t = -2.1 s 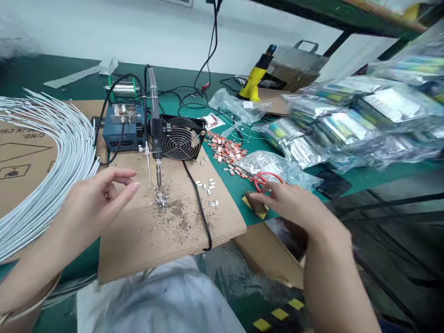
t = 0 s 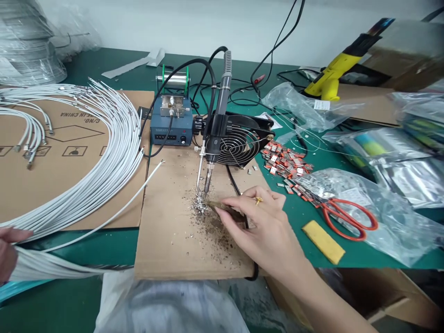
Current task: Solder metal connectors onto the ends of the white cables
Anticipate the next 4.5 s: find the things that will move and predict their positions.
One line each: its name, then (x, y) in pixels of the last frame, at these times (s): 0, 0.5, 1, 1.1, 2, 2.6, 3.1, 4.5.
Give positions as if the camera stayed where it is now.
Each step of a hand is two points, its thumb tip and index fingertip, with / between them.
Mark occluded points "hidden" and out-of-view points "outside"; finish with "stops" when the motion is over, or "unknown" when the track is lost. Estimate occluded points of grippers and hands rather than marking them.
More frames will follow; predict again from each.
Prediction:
brown cleaning pad: (218, 207) (319, 232) (316, 237) stops
white cable: (111, 220) (150, 172) (185, 249) (197, 262) (196, 200) stops
orange and silver connector: hidden hidden (283, 182) (289, 180) (208, 197) stops
right hand: (219, 204)/(216, 203) (319, 237)/(314, 224) (293, 186)/(288, 185) (286, 186)/(289, 187) (205, 198)/(204, 195) stops

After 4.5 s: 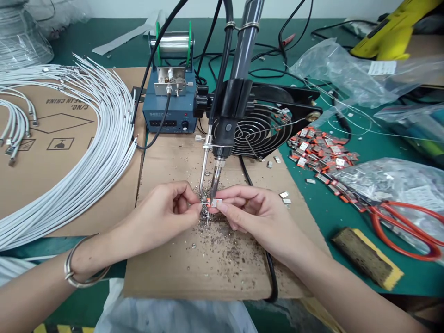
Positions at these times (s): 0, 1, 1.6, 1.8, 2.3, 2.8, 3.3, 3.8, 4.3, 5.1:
right hand: (213, 206)/(213, 199) (214, 207)/(214, 202) (213, 205)/(212, 199) (214, 206)/(213, 200) (216, 209)/(215, 202) (213, 207)/(212, 201) (214, 207)/(213, 202) (210, 215)/(212, 204) (204, 212)/(209, 206) (214, 207)/(214, 202)

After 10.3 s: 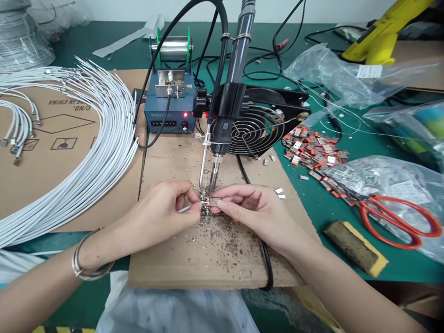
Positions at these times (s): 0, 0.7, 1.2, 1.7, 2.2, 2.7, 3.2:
white cable: (196, 204) (195, 203) (195, 204) (193, 247) (199, 273) (198, 288) (201, 293)
orange and silver connector: (214, 202) (215, 200) (213, 200) (230, 244) (235, 277) (235, 292) (230, 294)
left hand: (198, 206)/(194, 212) (199, 204)/(194, 210) (199, 204)/(194, 211) (202, 242)/(203, 250) (199, 275)/(204, 280) (202, 294)/(209, 292) (200, 302)/(205, 305)
right hand: (213, 203)/(212, 197) (214, 203)/(212, 195) (214, 202)/(212, 196) (231, 248)/(228, 238) (233, 283)/(230, 273) (239, 294)/(229, 281) (235, 294)/(229, 284)

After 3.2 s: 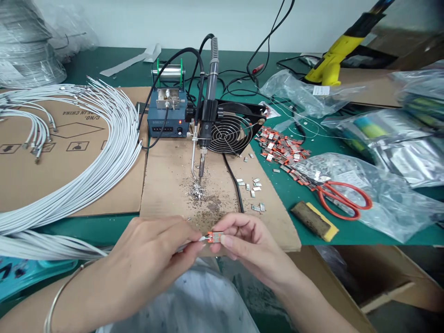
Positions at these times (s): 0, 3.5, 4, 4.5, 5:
red-handled scissors: (330, 194) hidden hidden (359, 213) (359, 213)
white cable: hidden hidden (91, 174) (194, 225) (193, 244)
left hand: (195, 246)/(199, 251) (118, 202)/(113, 190) (92, 181)/(92, 182) (185, 227)/(192, 241) (190, 248)/(191, 253)

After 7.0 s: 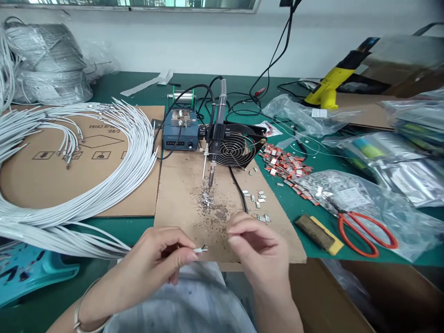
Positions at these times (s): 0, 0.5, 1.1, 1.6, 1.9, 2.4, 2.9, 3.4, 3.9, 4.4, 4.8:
white cable: (198, 251) (203, 243) (201, 232) (204, 238) (203, 236) (208, 229) (204, 212) (204, 200) (206, 198) (204, 195) (204, 194)
orange and silver connector: hidden hidden hidden hidden hidden hidden hidden (267, 169) (244, 191) (213, 191) (213, 190)
left hand: (196, 250)/(197, 263) (202, 245)/(200, 255) (202, 235)/(199, 248) (200, 241)/(200, 251) (206, 239)/(203, 251) (202, 230)/(209, 231) (208, 211)/(201, 224) (204, 199)/(201, 208) (208, 198)/(205, 206) (206, 194)/(206, 203) (205, 192)/(205, 201)
right hand: (224, 234)/(225, 234) (206, 245)/(210, 252) (213, 236)/(220, 234) (208, 238)/(209, 236) (205, 236)/(213, 246) (299, 152)/(294, 152) (279, 168)/(274, 165) (268, 170)/(265, 171) (241, 193)/(241, 195) (212, 190)/(211, 190) (212, 190)/(212, 191)

